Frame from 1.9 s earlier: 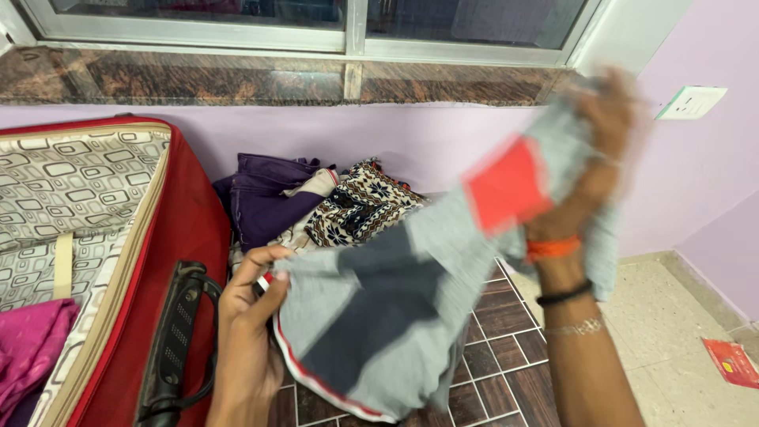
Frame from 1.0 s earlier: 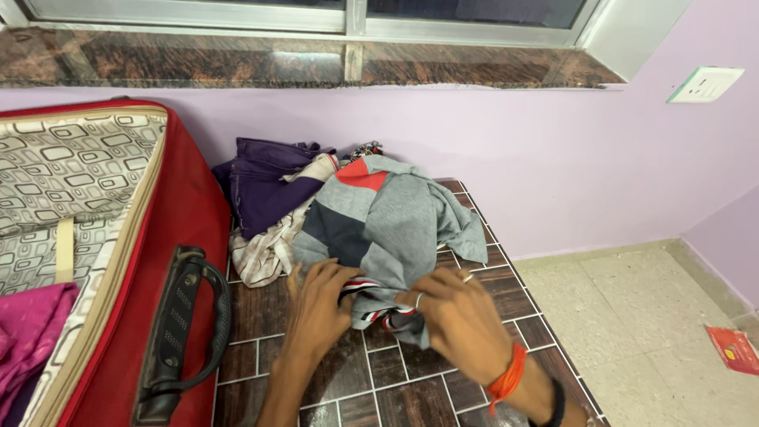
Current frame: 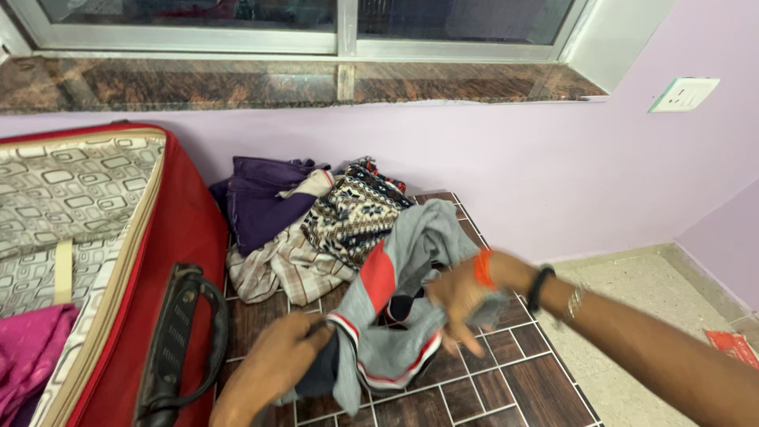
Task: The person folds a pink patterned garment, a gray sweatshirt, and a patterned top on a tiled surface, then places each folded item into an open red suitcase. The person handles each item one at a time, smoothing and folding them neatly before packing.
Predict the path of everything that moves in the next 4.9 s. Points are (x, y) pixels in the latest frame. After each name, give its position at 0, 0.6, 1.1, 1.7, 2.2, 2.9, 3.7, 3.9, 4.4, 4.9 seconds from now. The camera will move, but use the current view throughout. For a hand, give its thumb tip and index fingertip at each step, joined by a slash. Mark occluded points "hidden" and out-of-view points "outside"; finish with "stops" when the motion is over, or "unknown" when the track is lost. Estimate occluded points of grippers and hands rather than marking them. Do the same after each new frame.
gray sweatshirt with red and navy stripes: (397, 302) (352, 287) (357, 270) (377, 270) (395, 262) (389, 256) (382, 251) (381, 259) (390, 266) (390, 269)
left hand: (324, 325)/(324, 319) (233, 262)/(259, 253) (139, 263)/(121, 231) (224, 119)/(173, 88) (331, 259)/(322, 257) (308, 317)/(313, 302) (271, 306)/(288, 308) (270, 307)/(296, 315) (329, 314)/(290, 319) (254, 290)/(269, 289)
right hand: (414, 281)/(406, 277) (395, 261)/(383, 240) (541, 136)/(535, 117) (631, 76)/(691, 19) (470, 276)/(482, 265) (434, 314)/(433, 280) (401, 344)/(411, 313) (446, 302)/(442, 284) (437, 331)/(423, 318) (469, 302)/(450, 290)

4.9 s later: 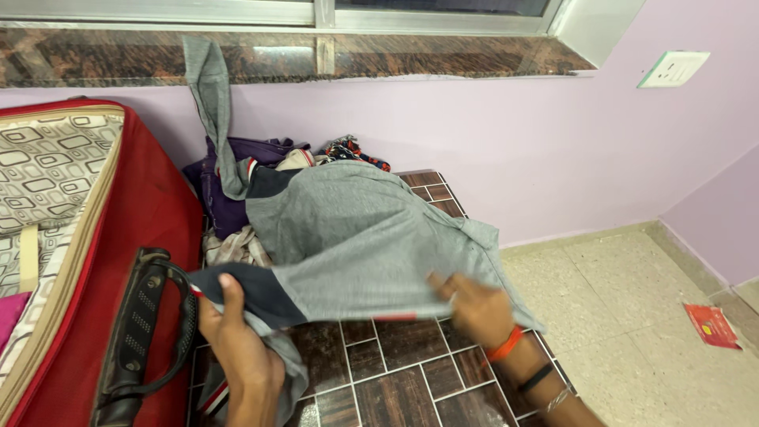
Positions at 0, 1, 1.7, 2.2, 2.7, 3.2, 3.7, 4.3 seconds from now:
gray sweatshirt with red and navy stripes: (368, 255) (379, 118) (377, 340) (375, 336) (373, 336) (377, 338) (386, 320) (383, 311)
black and cream patterned top: (347, 152) (347, 152) (347, 152) (334, 189) (349, 178) (359, 191) stops
left hand: (224, 278)/(240, 277) (73, 206)/(49, 160) (290, 375)/(279, 342) (365, 339)/(357, 334) (335, 317)/(317, 320) (330, 333)/(311, 292) (343, 268)/(321, 248) (322, 342)/(320, 321)
right hand: (451, 287)/(432, 275) (699, 143)/(648, 94) (460, 310)/(450, 276) (352, 214)/(383, 193) (392, 201)/(402, 176) (432, 284)/(430, 250) (425, 273)/(424, 257) (450, 252)/(450, 240)

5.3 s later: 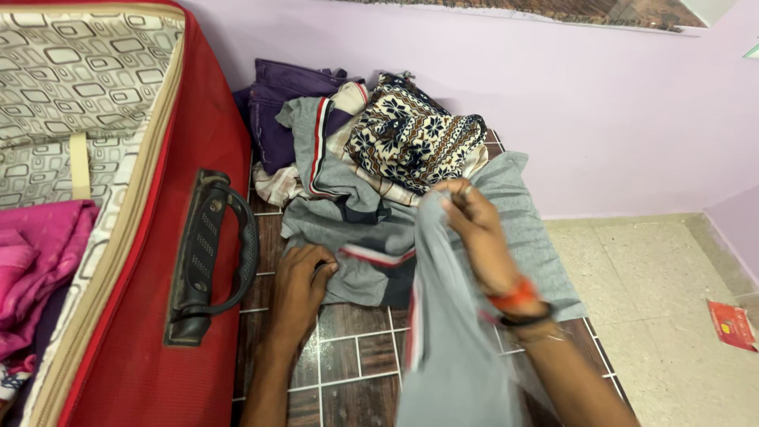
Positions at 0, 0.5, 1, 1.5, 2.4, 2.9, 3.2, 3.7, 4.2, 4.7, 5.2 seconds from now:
gray sweatshirt with red and navy stripes: (433, 261) (424, 248) (429, 258) (427, 246) (442, 249) (439, 192) (436, 241) (426, 270) (420, 257) (413, 262) (403, 258)
left hand: (335, 264)/(330, 264) (346, 285)/(323, 277) (332, 275)/(309, 265) (310, 231)/(299, 233) (305, 285)/(292, 284) (304, 177)/(310, 180) (273, 312)/(259, 303) (276, 344)/(281, 322) (276, 291)/(277, 278) (335, 333)/(335, 319) (332, 338)/(333, 320)
right hand: (458, 211)/(446, 203) (418, 262)/(432, 228) (418, 300)/(413, 273) (424, 323)/(423, 263) (653, 258)/(636, 248) (630, 160)/(612, 147) (622, 264)/(596, 249) (626, 289)/(607, 276) (576, 256)/(568, 250) (446, 199)/(461, 172) (546, 114)/(545, 92)

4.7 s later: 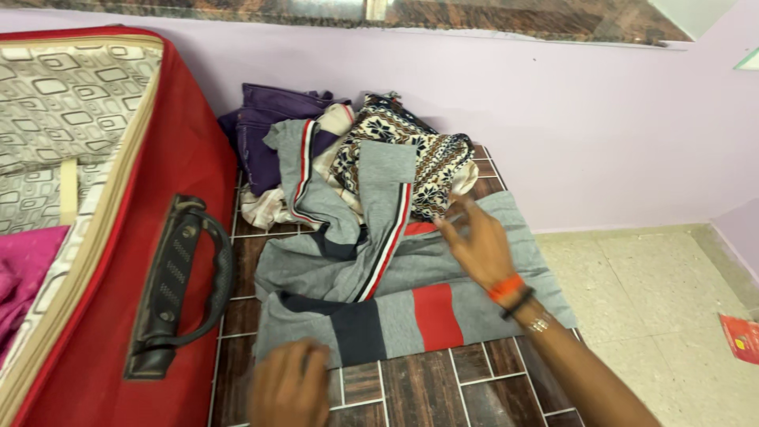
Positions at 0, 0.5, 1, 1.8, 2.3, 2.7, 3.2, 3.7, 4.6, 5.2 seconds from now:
gray sweatshirt with red and navy stripes: (403, 285) (391, 282) (411, 287) (409, 293) (407, 293) (408, 299) (402, 299) (416, 301) (413, 305) (406, 308)
left hand: (322, 358)/(322, 343) (320, 363)/(322, 344) (317, 352)/(300, 325) (300, 356)/(281, 342) (296, 350)/(280, 334) (298, 348)/(284, 330) (330, 334)/(317, 303) (369, 349)/(353, 295) (362, 318)/(335, 278) (355, 323)/(340, 319)
right hand: (437, 220)/(452, 193) (532, 138)/(530, 117) (637, 219)/(592, 209) (537, 359)/(527, 311) (564, 356)/(553, 328) (591, 285)/(579, 294) (568, 292)/(577, 267) (485, 336)/(493, 282) (330, 193)/(333, 175) (356, 302)/(361, 271)

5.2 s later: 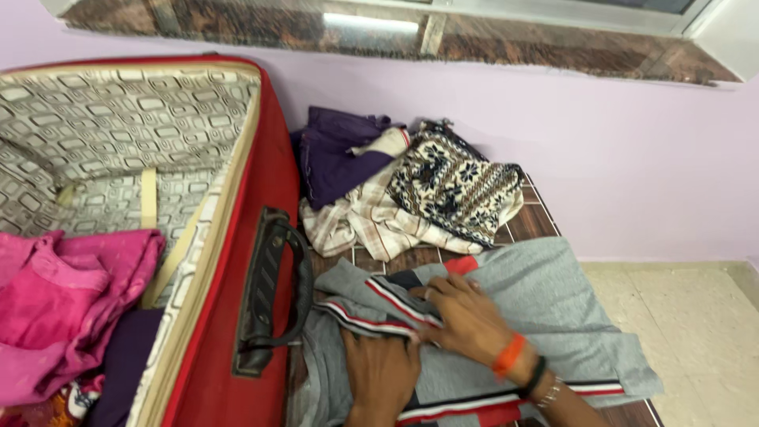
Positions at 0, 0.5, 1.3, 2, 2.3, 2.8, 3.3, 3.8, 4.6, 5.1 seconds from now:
gray sweatshirt with red and navy stripes: (468, 332) (477, 343) (454, 326) (467, 335) (462, 330) (453, 350) (448, 351) (478, 365) (475, 375) (471, 375)
left hand: (417, 345)/(400, 340) (418, 343)/(385, 337) (354, 318)/(346, 316) (322, 283)/(329, 283) (310, 290)/(321, 290) (288, 311)/(299, 312) (312, 323)/(316, 321) (336, 330)/(337, 315) (344, 363)/(344, 317) (331, 357)/(335, 324)
right hand: (420, 324)/(424, 294) (561, 298)/(546, 279) (595, 289)/(596, 279) (583, 280)/(574, 267) (607, 266)/(607, 259) (629, 302)/(617, 295) (626, 307)/(609, 298) (467, 411)/(462, 386) outside outside

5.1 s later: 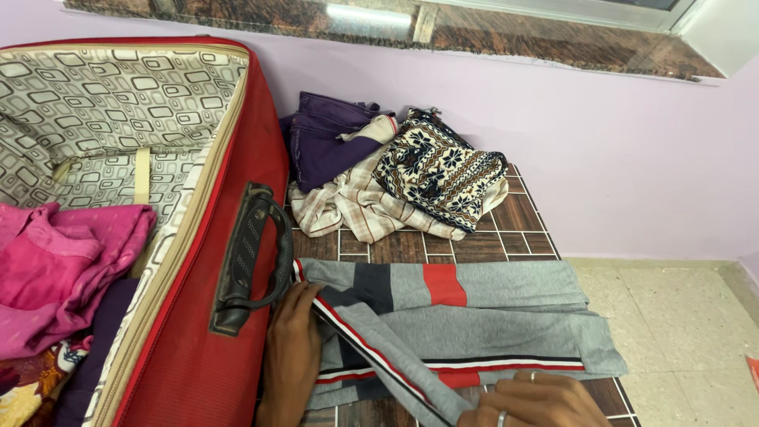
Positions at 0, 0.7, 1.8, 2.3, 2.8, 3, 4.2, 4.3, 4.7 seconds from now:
gray sweatshirt with red and navy stripes: (439, 330) (436, 324) (440, 314) (441, 315) (385, 309) (385, 307) (392, 314) (397, 316) (401, 307)
left hand: (307, 313)/(312, 282) (319, 296)/(312, 290) (330, 290)/(324, 263) (420, 309)/(401, 272) (438, 297)/(432, 265) (429, 291)/(419, 263) (505, 329)/(498, 293) (513, 315)/(508, 287) (455, 264)/(470, 273)
right hand: (482, 415)/(484, 409) (513, 295)/(507, 271) (568, 294)/(567, 271) (495, 307)/(502, 267) (389, 319)/(400, 273) (391, 319)/(397, 279) (550, 315)/(542, 285) (556, 309)/(550, 278) (504, 282)/(496, 241)

